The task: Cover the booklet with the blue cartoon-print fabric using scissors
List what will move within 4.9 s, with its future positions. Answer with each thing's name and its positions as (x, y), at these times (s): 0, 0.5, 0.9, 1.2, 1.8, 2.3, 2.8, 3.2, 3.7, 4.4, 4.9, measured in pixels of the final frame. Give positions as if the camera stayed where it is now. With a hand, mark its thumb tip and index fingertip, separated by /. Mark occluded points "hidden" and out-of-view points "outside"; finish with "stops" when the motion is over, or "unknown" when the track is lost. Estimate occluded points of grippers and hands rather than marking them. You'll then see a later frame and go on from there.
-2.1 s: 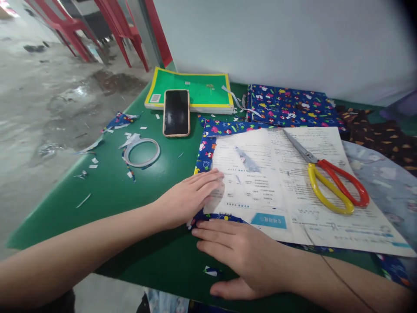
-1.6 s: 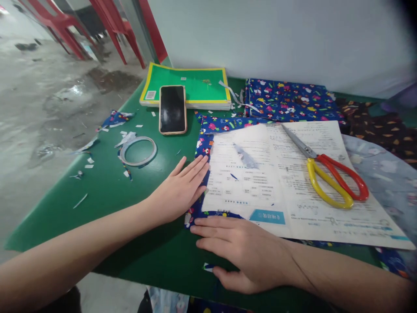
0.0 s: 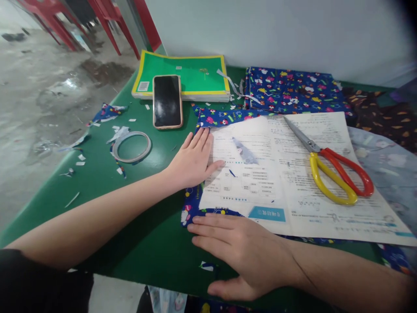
scissors with red and yellow handles: (319, 152) (319, 152) (319, 152) (319, 152) (319, 152) (321, 154) (316, 152) (320, 151) (307, 145) (288, 138) (252, 132)
blue cartoon-print fabric cover: (192, 195) (192, 195) (192, 195) (192, 195) (192, 195) (192, 195) (192, 195) (192, 195) (197, 171) stops
left hand: (224, 162)/(213, 136) (226, 163)/(213, 136) (225, 161)/(213, 135) (214, 148)/(216, 136) (178, 177)/(181, 161) (173, 172)/(176, 163) (179, 177)/(184, 167) (187, 164)/(193, 155) (200, 130)/(207, 117) (209, 110)/(212, 114) (209, 107)/(211, 109)
right hand: (211, 299)/(192, 243) (212, 312)/(188, 237) outside/(190, 243) outside/(206, 275) (306, 224)/(301, 219) (321, 178)/(325, 164) (329, 175)/(339, 169) (335, 173)/(342, 164) unknown

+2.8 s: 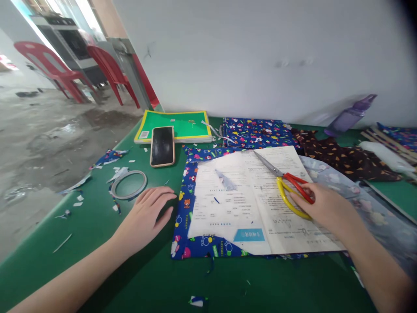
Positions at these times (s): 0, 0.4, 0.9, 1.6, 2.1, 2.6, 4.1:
scissors with red and yellow handles: (283, 177) (286, 175) (275, 172) (259, 167) (230, 164) (231, 169) (259, 148)
left hand: (171, 208)/(176, 199) (179, 196)/(183, 188) (190, 166)/(195, 156) (196, 151)/(198, 153) (195, 149)/(198, 150) (195, 148)/(197, 149) unknown

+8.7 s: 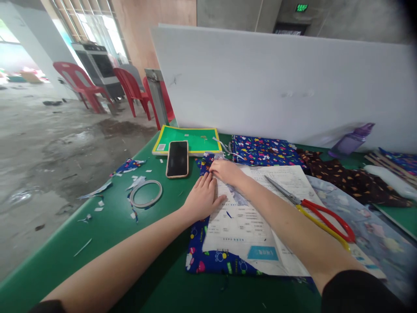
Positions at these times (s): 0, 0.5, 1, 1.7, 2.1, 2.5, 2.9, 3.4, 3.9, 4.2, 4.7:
blue cartoon-print fabric cover: (197, 233) (197, 233) (198, 234) (197, 234) (198, 236) (198, 236) (197, 234) (198, 226) (198, 225) (198, 225) (199, 222)
left hand: (226, 196)/(216, 178) (226, 197)/(216, 180) (225, 197)/(217, 180) (229, 195)/(219, 179) (228, 195)/(219, 177) (227, 196)/(218, 178) (228, 196)/(218, 179) (222, 184)/(215, 178) (222, 186)/(215, 177) (221, 185)/(215, 177) (223, 183)/(216, 175)

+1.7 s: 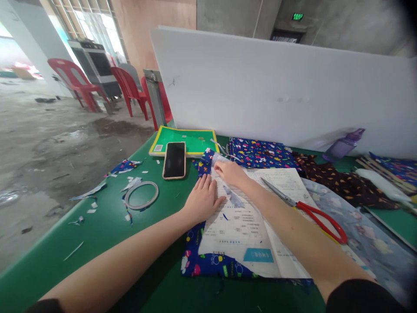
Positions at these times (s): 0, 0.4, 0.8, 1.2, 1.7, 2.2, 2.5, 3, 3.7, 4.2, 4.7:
blue cartoon-print fabric cover: (193, 237) (194, 238) (194, 238) (194, 236) (194, 228) (194, 228) (194, 227) (195, 224) (196, 215) stops
left hand: (226, 197)/(216, 181) (225, 197)/(216, 179) (224, 198)/(215, 180) (225, 198)/(215, 181) (219, 186)/(213, 180) (219, 188)/(212, 179) (218, 187)/(212, 179) (220, 185)/(213, 177) (217, 176)/(214, 179) (213, 174)/(211, 176) (212, 173)/(211, 166)
right hand: (213, 173)/(214, 167) (207, 175)/(208, 168) (209, 180)/(209, 172) (214, 182)/(213, 174) (213, 185)/(212, 175) (217, 180)/(216, 171) (216, 180)/(216, 171) (232, 160)/(234, 154) (232, 170)/(234, 163) (229, 170)/(232, 162) (226, 175)/(226, 167)

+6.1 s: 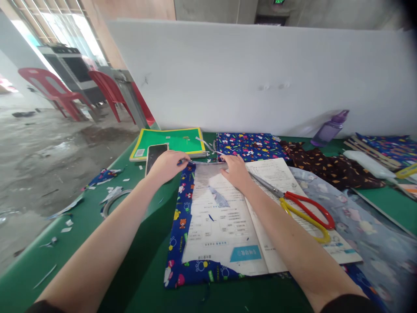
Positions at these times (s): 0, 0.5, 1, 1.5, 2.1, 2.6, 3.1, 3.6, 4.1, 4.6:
left hand: (187, 161)/(189, 162) (185, 173)/(190, 168) (185, 165)/(190, 162) (185, 164)/(190, 160) (185, 167)/(189, 169) (187, 176)/(194, 172) (187, 182)/(193, 175) (195, 192)/(193, 175) (193, 195)/(189, 182) (192, 194)/(190, 182)
right hand: (218, 168)/(220, 159) (217, 172)/(218, 164) (217, 166)/(218, 158) (223, 163)/(225, 157) (220, 168)/(221, 161) (216, 175)/(215, 168) (216, 176)/(215, 168) (215, 176)/(214, 168) (223, 162)/(225, 157) (258, 162)/(255, 162)

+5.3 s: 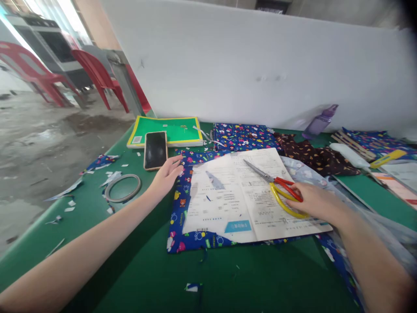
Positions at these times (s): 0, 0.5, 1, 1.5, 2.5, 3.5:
scissors with red and yellow handles: (274, 182) (279, 171) (272, 195) (270, 201) (264, 232) (260, 231)
left hand: (181, 165)/(183, 157) (179, 173)/(177, 165) (179, 203)/(191, 202) (184, 234)/(192, 231) (211, 240)/(199, 220) (211, 236)/(206, 216)
right hand: (287, 199)/(292, 194) (284, 187)/(290, 178) (273, 212)/(278, 196) (275, 219)/(278, 202) (275, 246)/(271, 225) (270, 240)/(266, 221)

